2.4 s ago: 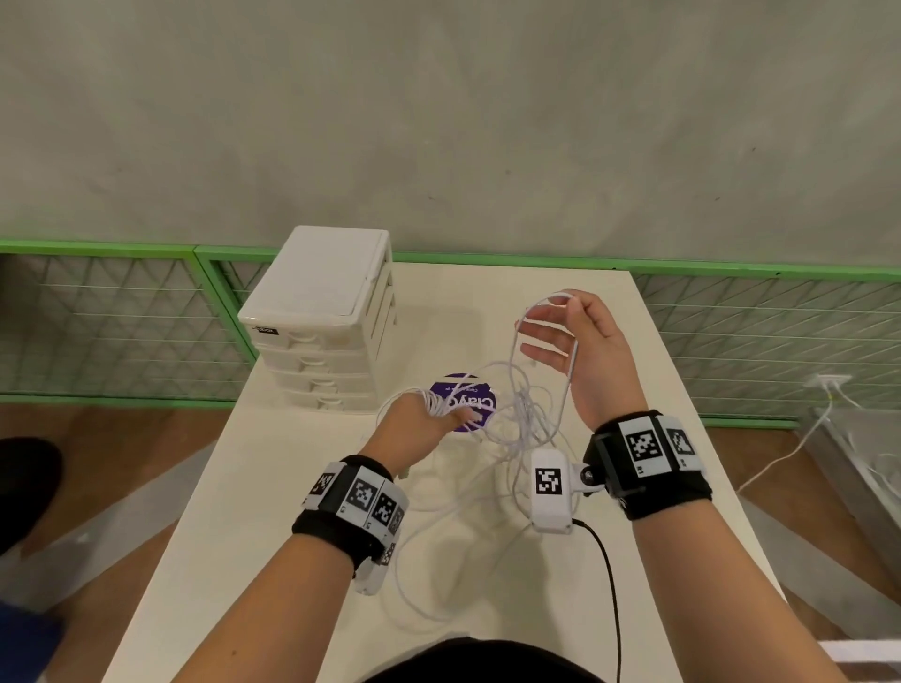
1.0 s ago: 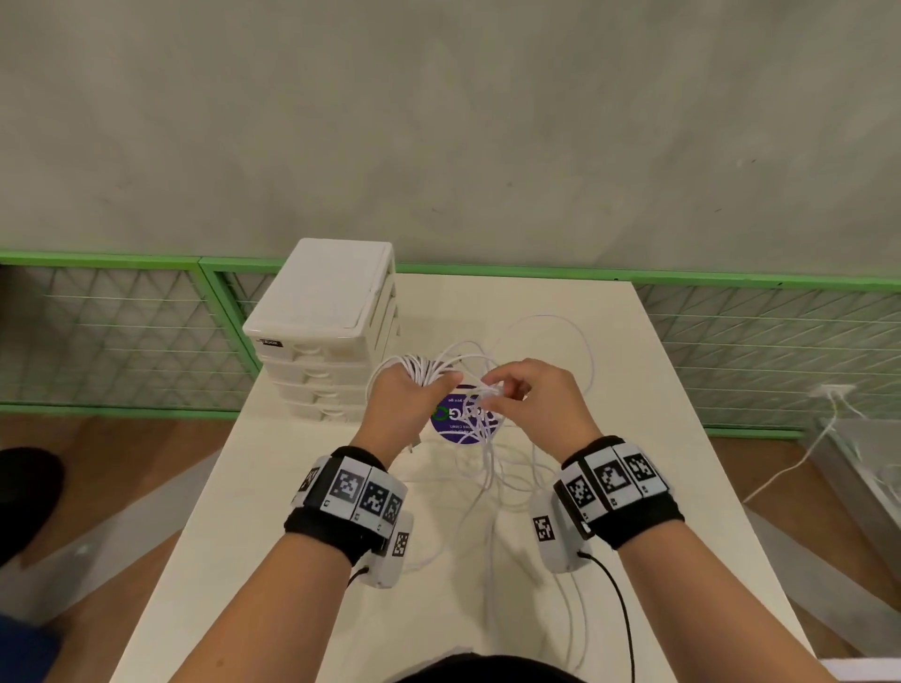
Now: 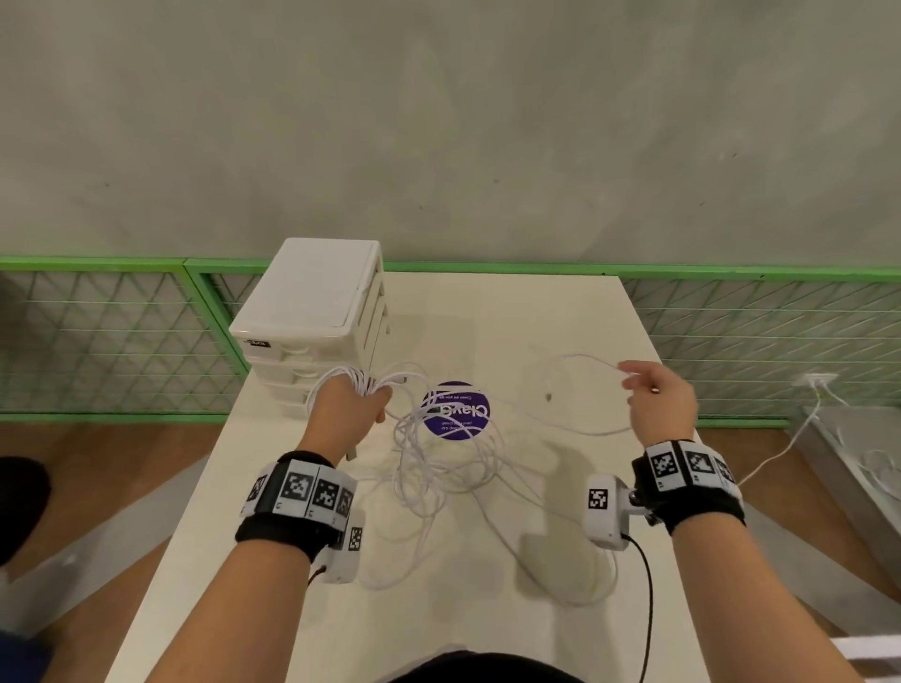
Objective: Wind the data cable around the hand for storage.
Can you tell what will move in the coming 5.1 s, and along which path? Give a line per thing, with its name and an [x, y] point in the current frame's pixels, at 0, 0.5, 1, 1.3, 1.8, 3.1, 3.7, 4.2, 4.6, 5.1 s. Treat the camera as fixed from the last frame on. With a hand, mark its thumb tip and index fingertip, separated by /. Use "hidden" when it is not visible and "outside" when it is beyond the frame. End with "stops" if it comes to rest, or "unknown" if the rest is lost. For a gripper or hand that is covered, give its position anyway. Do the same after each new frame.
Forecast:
white data cable: [429, 444] [440, 403] [444, 396] [438, 411] [409, 409] [399, 400] [443, 368] [447, 382] stops
left hand: [385, 389]/[380, 416] [437, 355]/[441, 377] [456, 376]/[438, 400] [419, 369]/[410, 406] [381, 365]/[380, 398] [352, 348]/[353, 375] [416, 326]/[406, 349] [375, 330]/[365, 349] [383, 333]/[387, 339] [391, 340]/[391, 351]
right hand: [643, 395]/[615, 369] [443, 428]/[455, 416] [465, 412]/[444, 407] [506, 383]/[495, 384] [550, 385]/[547, 367] [525, 394]/[516, 395] [471, 388]/[471, 384] [529, 372]/[537, 384] [508, 380]/[532, 376] [491, 433]/[474, 414]

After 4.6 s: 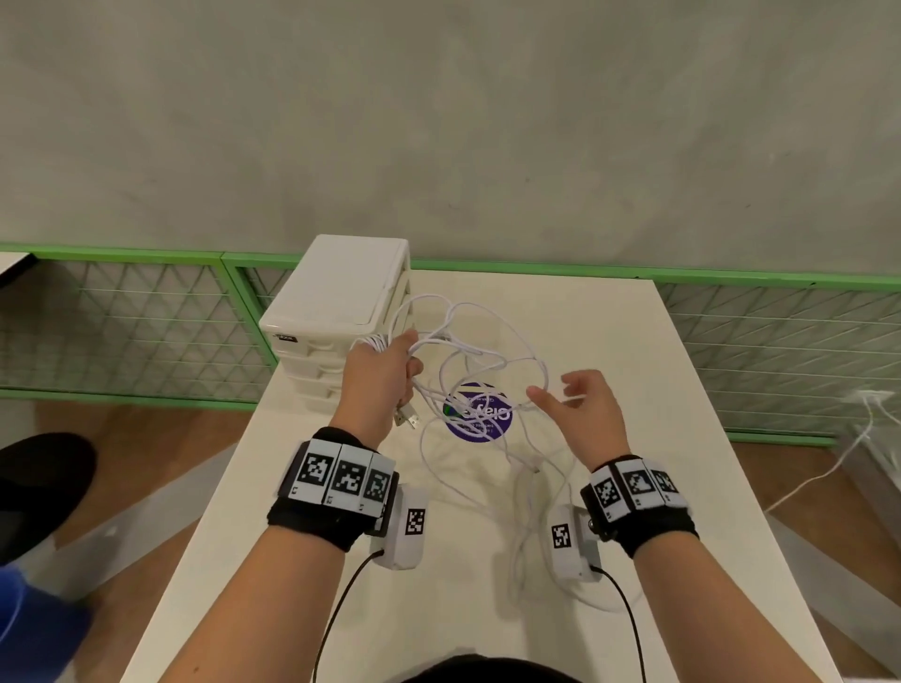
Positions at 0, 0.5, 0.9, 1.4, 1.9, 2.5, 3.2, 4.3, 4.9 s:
white data cable: [462, 380] [465, 383] [471, 368] [472, 363] [452, 402] [461, 390] [500, 395] [505, 380] [527, 368]
left hand: [406, 333]/[410, 340] [413, 341]/[413, 352] [429, 342]/[436, 346] [432, 332]/[432, 349] [398, 335]/[402, 361] [433, 292]/[412, 317] [486, 338]/[451, 370] [440, 299]/[420, 333] [457, 327]/[430, 360]
right hand: [531, 386]/[557, 382] [511, 439]/[495, 418] [494, 415]/[491, 410] [472, 397]/[461, 386] [579, 401]/[579, 388] [504, 433]/[505, 445] [521, 372]/[513, 377] [548, 367]/[534, 353] [578, 335]/[598, 332]

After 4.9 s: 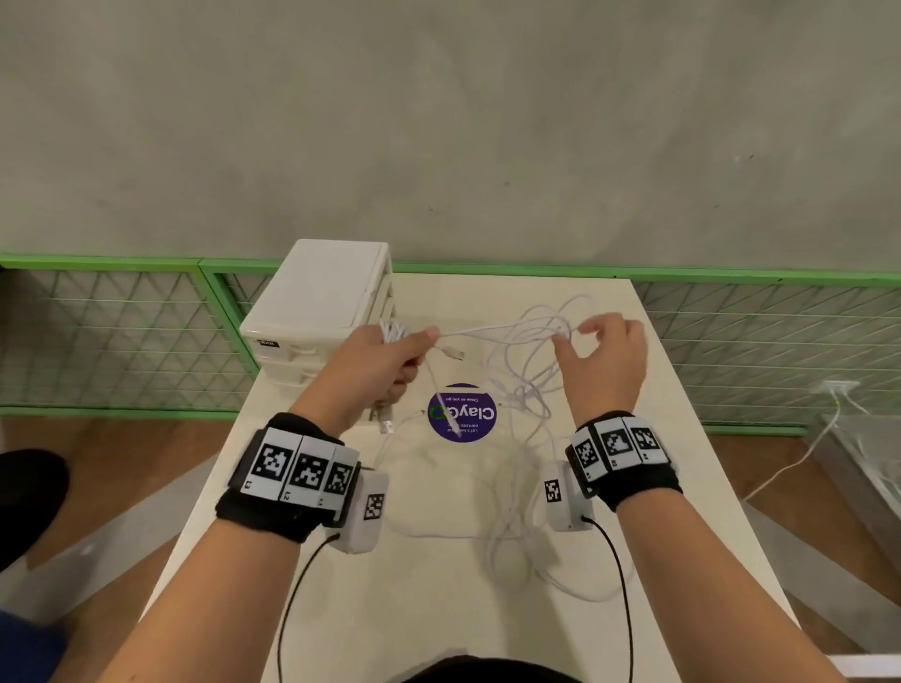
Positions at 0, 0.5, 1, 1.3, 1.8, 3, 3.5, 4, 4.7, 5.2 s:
white data cable: [510, 366] [486, 376] [469, 389] [465, 417] [451, 383] [464, 375] [477, 358] [476, 368] [486, 376] [510, 410]
left hand: [439, 328]/[414, 360] [429, 303]/[410, 330] [292, 272]/[281, 298] [389, 298]/[374, 326] [435, 293]/[419, 328] [420, 235]/[431, 284] [479, 370]/[436, 394] [472, 384]/[450, 395] [396, 343]/[387, 373] [340, 320]/[353, 347]
right hand: [558, 333]/[578, 330] [518, 394]/[512, 364] [607, 426]/[598, 424] [597, 415]/[599, 380] [454, 430]/[445, 429] [479, 420]/[472, 422] [526, 328]/[506, 343] [490, 355]/[513, 342] [540, 389]/[545, 388] [570, 388]/[573, 383]

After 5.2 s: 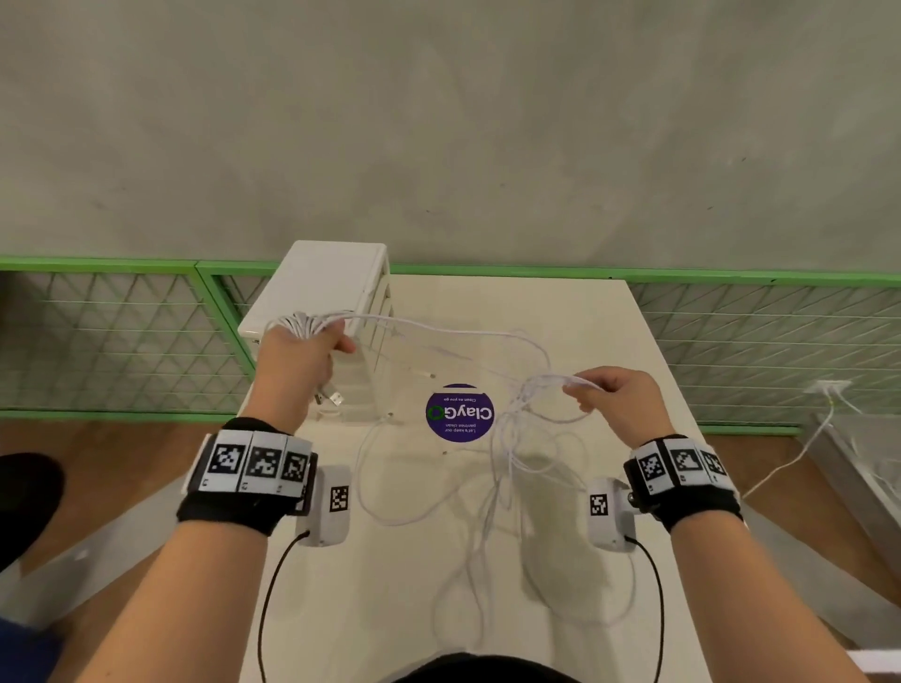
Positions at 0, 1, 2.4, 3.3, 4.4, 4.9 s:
white data cable: [507, 408] [487, 407] [464, 401] [471, 382] [491, 363] [463, 395]
left hand: [339, 320]/[351, 346] [497, 365]/[447, 397] [458, 370]/[442, 392] [463, 348]/[446, 367] [347, 288]/[332, 308] [439, 299]/[434, 323]
right hand: [567, 386]/[570, 382] [480, 364]/[471, 381] [478, 367]/[483, 366] [485, 348]/[476, 363] [628, 390]/[634, 398] [525, 355]/[516, 340]

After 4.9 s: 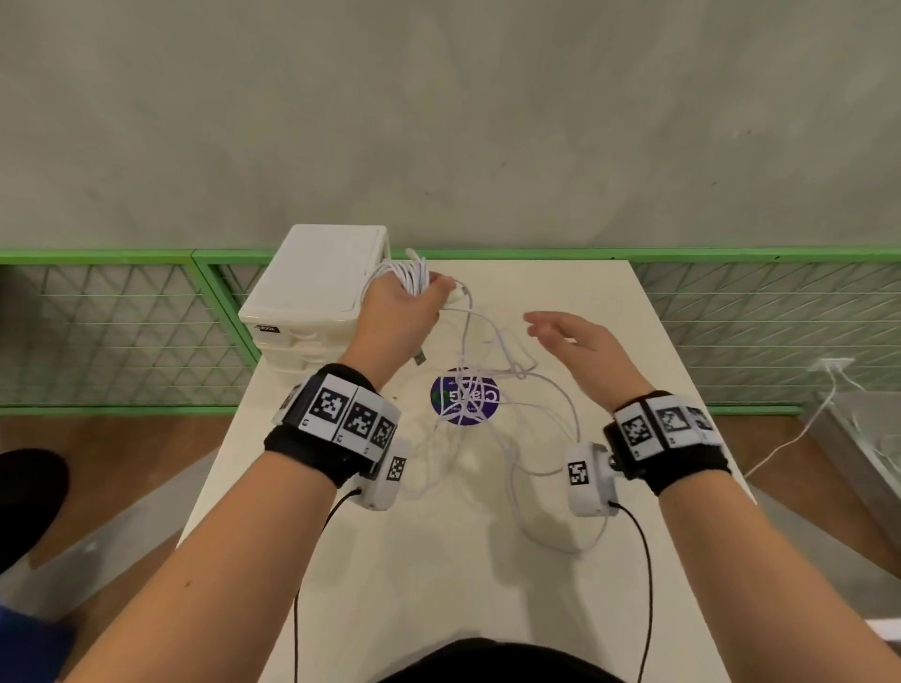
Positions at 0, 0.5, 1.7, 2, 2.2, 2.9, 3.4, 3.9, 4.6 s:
white data cable: [472, 373] [488, 359] [458, 397] [464, 382] [470, 383] [473, 365] [453, 404] [457, 367] [461, 336]
left hand: [446, 276]/[440, 301] [381, 274]/[372, 303] [412, 261]/[414, 276] [366, 245]/[370, 254] [400, 254]/[404, 266] [330, 293]/[328, 305] [371, 307]/[376, 316] [402, 244]/[412, 248] [443, 220]/[459, 226]
right hand: [534, 332]/[524, 317] [549, 343]/[538, 336] [490, 388]/[489, 390] [605, 440]/[601, 432] [608, 435]/[609, 402] [612, 383]/[597, 382] [591, 405]/[621, 391] [451, 462]/[469, 452] [438, 418]/[460, 402]

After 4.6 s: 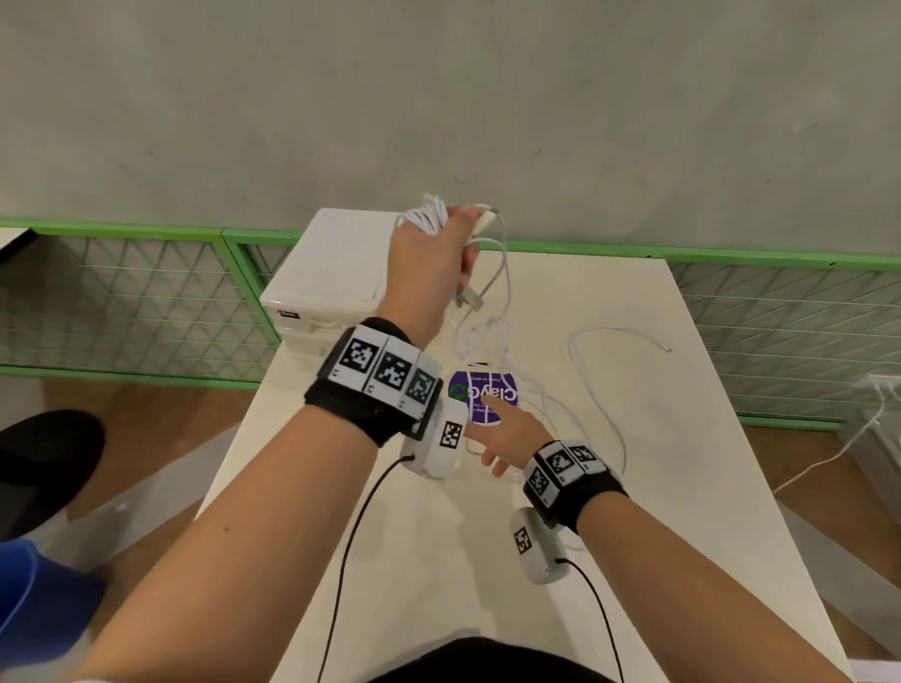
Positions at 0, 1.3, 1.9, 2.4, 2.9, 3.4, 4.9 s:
white data cable: [481, 338] [513, 387] [498, 385] [499, 384] [493, 382] [492, 374] [475, 337]
left hand: [470, 213]/[487, 221] [496, 394]/[473, 408] [472, 365]/[461, 391] [477, 350]/[453, 374] [485, 345]/[464, 374] [485, 380]/[469, 379] [438, 306]/[446, 325]
right hand: [453, 417]/[477, 401] [552, 314]/[525, 328] [545, 342]/[535, 347] [545, 324]/[549, 330] [520, 325]/[520, 334] [536, 312]/[533, 323] [484, 373]/[482, 392]

